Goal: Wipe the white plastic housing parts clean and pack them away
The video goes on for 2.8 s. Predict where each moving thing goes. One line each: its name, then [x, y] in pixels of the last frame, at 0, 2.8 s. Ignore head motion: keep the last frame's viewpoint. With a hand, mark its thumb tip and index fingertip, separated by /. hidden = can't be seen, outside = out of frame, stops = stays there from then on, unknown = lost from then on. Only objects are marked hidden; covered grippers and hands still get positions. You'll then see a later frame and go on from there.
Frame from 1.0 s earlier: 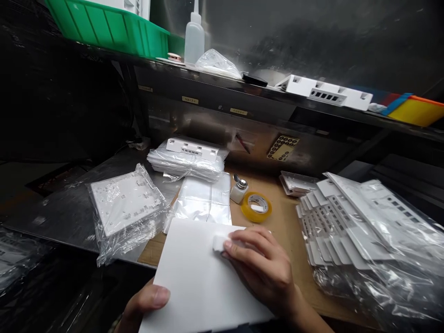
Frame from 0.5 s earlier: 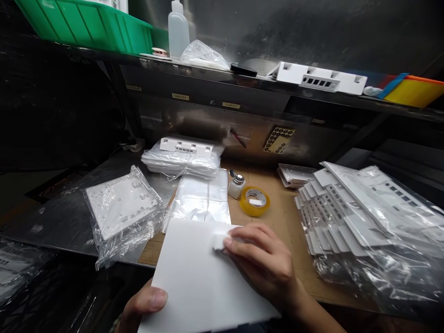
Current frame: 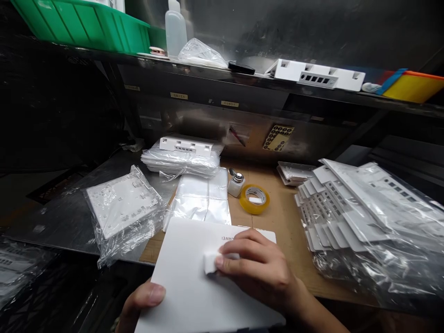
small white wiping pad: [211, 264] [218, 277]
left hand: [167, 285]/[187, 263] [155, 277]/[174, 263]
right hand: [230, 257]/[221, 254] [227, 279]/[222, 266]

